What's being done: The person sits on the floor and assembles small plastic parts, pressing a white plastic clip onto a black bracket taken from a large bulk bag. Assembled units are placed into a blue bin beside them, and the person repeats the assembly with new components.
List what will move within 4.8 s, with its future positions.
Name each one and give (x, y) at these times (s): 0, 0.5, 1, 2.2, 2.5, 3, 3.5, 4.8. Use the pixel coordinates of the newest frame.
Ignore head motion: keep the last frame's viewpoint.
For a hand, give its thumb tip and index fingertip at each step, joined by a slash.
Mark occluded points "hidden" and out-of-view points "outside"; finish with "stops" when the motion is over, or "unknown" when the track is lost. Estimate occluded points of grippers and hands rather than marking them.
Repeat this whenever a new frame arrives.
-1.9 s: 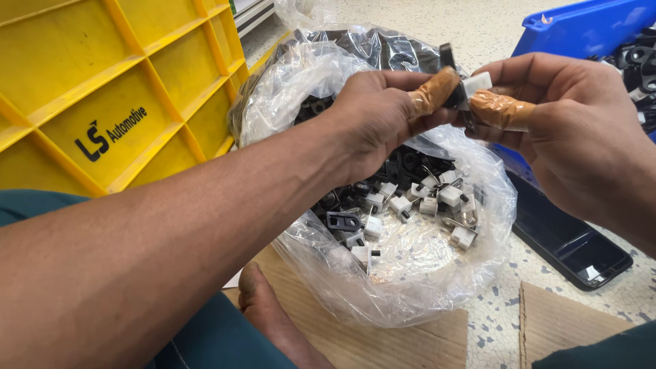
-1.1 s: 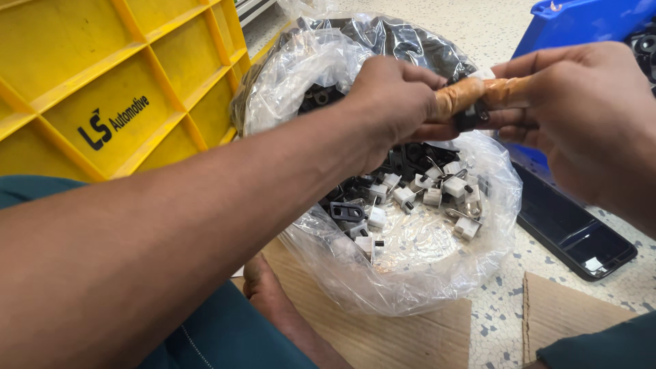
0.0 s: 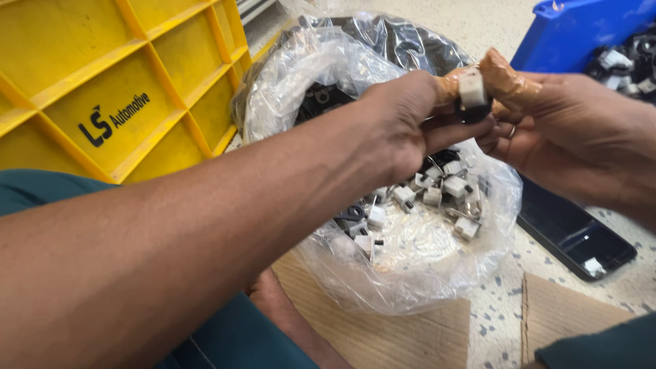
black oval bracket: (474, 111) (504, 110) (518, 149) (496, 115) (500, 128) (489, 112) (481, 117) hidden
white plastic clip: (472, 88) (515, 87) (530, 127) (467, 86) (479, 94) (461, 85) (453, 90) hidden
black oval bracket: (350, 215) (350, 215) (350, 215) (350, 215) (350, 215) (350, 215) hidden (402, 93)
white plastic clip: (365, 245) (365, 245) (365, 245) (365, 245) (365, 245) (365, 245) (365, 245) (396, 250)
left hand: (462, 80)/(479, 92) (498, 69)/(510, 83) (502, 108)/(504, 121) (482, 104)/(492, 118) (486, 111)/(495, 125) (482, 106)/(482, 100) (486, 108)/(485, 112) (399, 92)/(402, 100)
right hand: (498, 69)/(468, 91) (515, 51)/(470, 77) (498, 87)/(461, 80) (512, 82)/(498, 89) (506, 90)/(483, 88) (516, 63)/(483, 96) (514, 89)/(476, 110) (390, 276)/(391, 241)

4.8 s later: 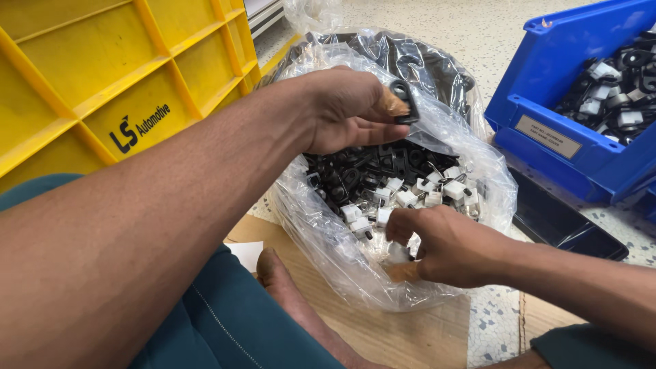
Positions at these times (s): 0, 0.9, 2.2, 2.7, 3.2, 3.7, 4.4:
black oval bracket: (404, 103) (433, 83) (460, 118) (463, 97) (471, 118) (484, 112) (497, 146)
white plastic clip: (400, 252) (471, 93) (479, 80) (464, 69) (474, 97) (501, 91) (508, 123)
left hand: (401, 102)/(403, 109) (439, 106)/(446, 94) (451, 103)/(459, 105) (448, 80)/(455, 72) (457, 98)/(473, 111) (458, 86)/(476, 89) (492, 106)/(496, 125)
right hand: (394, 277)/(394, 245) (479, 104)/(461, 83) (486, 96)/(485, 73) (494, 89)/(470, 90) (498, 70)/(474, 91) (510, 87)/(490, 64) (496, 73)/(463, 88)

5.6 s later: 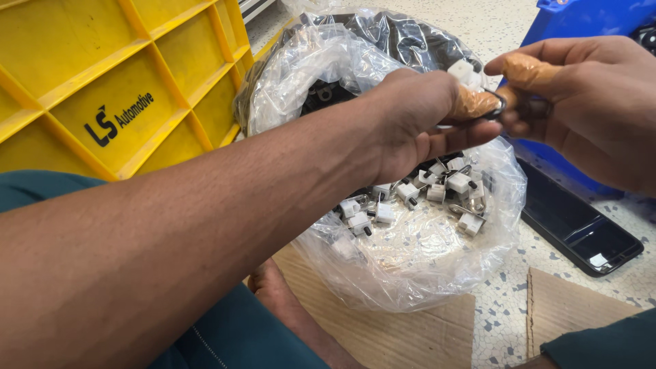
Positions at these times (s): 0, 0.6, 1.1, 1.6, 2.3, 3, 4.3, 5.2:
black oval bracket: hidden hidden hidden hidden (407, 102) (456, 84) (499, 66) (472, 100)
white plastic clip: (384, 212) (384, 212) (384, 212) (384, 212) (392, 222) (488, 99) (519, 64) (485, 65)
left hand: (485, 94)/(496, 109) (488, 93)/(497, 88) (485, 93)/(482, 88) (354, 180)/(350, 164) (406, 88)/(410, 90) (449, 109)/(458, 98) (460, 101)/(470, 102) (454, 89)/(466, 77)
right hand: (513, 62)/(489, 76) (517, 51)/(483, 72) (520, 77)/(492, 93) (480, 182)/(470, 170) (407, 226)/(403, 222) (491, 109)/(480, 97) (524, 75)/(508, 68) (508, 96)/(490, 93)

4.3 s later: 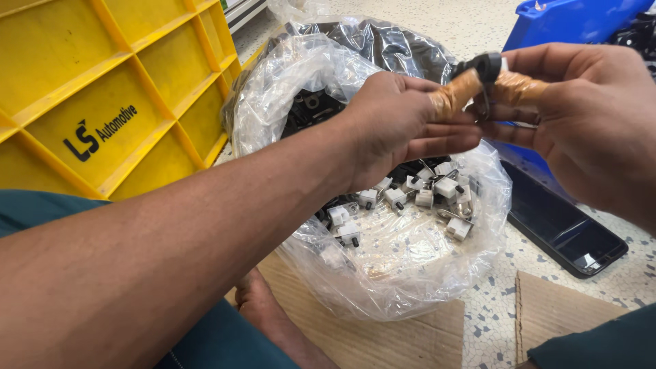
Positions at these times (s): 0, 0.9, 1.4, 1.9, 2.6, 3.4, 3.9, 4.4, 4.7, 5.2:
black oval bracket: (482, 72) (457, 105) (456, 149) (469, 121) (481, 135) (434, 94) (480, 121) (502, 124) (493, 131) hidden
white plastic clip: (499, 70) (466, 72) (464, 129) (472, 97) (491, 114) (446, 87) (453, 85) (472, 95) (468, 99) hidden
left hand: (445, 106)/(455, 107) (439, 94)/(451, 82) (457, 119)/(459, 132) (476, 97)/(485, 110) (479, 94)/(491, 109) (451, 97)/(440, 104) (467, 109)/(475, 121) (486, 110)/(491, 124) (478, 111)/(480, 131) (338, 181)/(318, 165)
right hand: (506, 80)/(491, 73) (491, 100)/(475, 98) (491, 96)/(478, 93) (498, 85)/(467, 90) (499, 73)/(467, 82) (486, 94)/(459, 108) (496, 90)/(479, 97) (499, 79)/(470, 84) (497, 96)/(468, 99) (532, 79)/(511, 71)

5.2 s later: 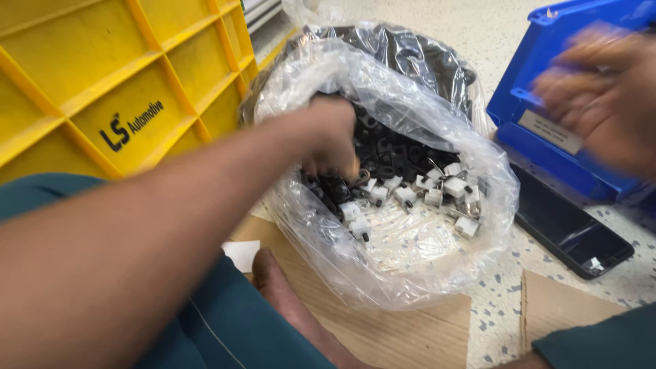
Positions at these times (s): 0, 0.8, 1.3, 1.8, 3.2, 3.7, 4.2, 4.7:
black oval bracket: hidden hidden (354, 213) (400, 192) (446, 157) (475, 106) (500, 122) (474, 146)
white plastic clip: hidden hidden hidden (441, 237) (483, 163) (511, 130) (496, 153) (499, 115)
left hand: (348, 180)/(329, 164) (330, 201)/(347, 198) (336, 206)/(340, 192) (379, 182)/(383, 190) (431, 164)/(448, 150) (465, 140)/(479, 125) (473, 118)/(480, 106) (458, 137)/(469, 121)
right hand: (543, 84)/(522, 77) (362, 253)/(351, 219) (408, 258)/(402, 231) (420, 262)/(433, 229) (494, 178)/(487, 160) (520, 152)/(505, 129) (520, 137)/(493, 138) (507, 137)/(498, 117)

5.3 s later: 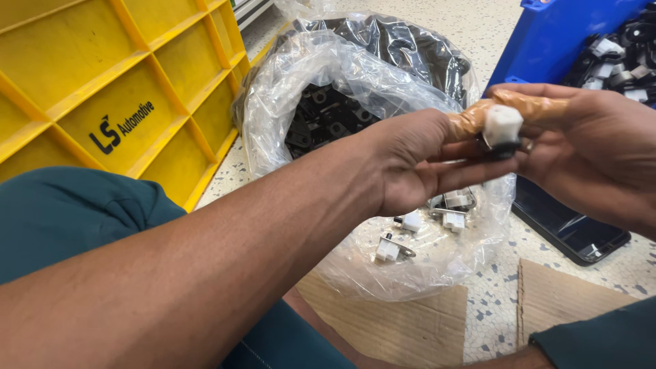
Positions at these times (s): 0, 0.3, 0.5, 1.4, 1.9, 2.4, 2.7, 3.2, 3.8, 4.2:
black oval bracket: (499, 147) (487, 137) (507, 127) (501, 175) (480, 131) (507, 129) (519, 138) (495, 142) hidden hidden
white plastic clip: (502, 124) (486, 119) (521, 107) (517, 157) (446, 107) (479, 101) (492, 107) (474, 108) hidden hidden
black oval bracket: hidden hidden hidden hidden hidden hidden hidden hidden (350, 217) (413, 98)
white plastic clip: (387, 250) (387, 250) (387, 250) (387, 250) (387, 250) (387, 250) (387, 250) (387, 250) (390, 256) (468, 133)
left hand: (478, 109)/(488, 128) (478, 97)/(492, 117) (475, 98)/(489, 110) (501, 132)/(500, 149) (462, 123)/(465, 126) (475, 122)/(483, 119) (490, 129)/(495, 133) (468, 126)/(469, 128) (359, 212)/(357, 187) (408, 82)/(410, 92)
right hand: (527, 100)/(502, 100) (513, 89)/(483, 108) (531, 97)/(496, 93) (514, 109)/(485, 117) (509, 102)/(480, 120) (519, 97)/(499, 105) (518, 98)/(491, 97) (521, 108)/(495, 107) (394, 268)/(375, 246) (499, 156)/(465, 127)

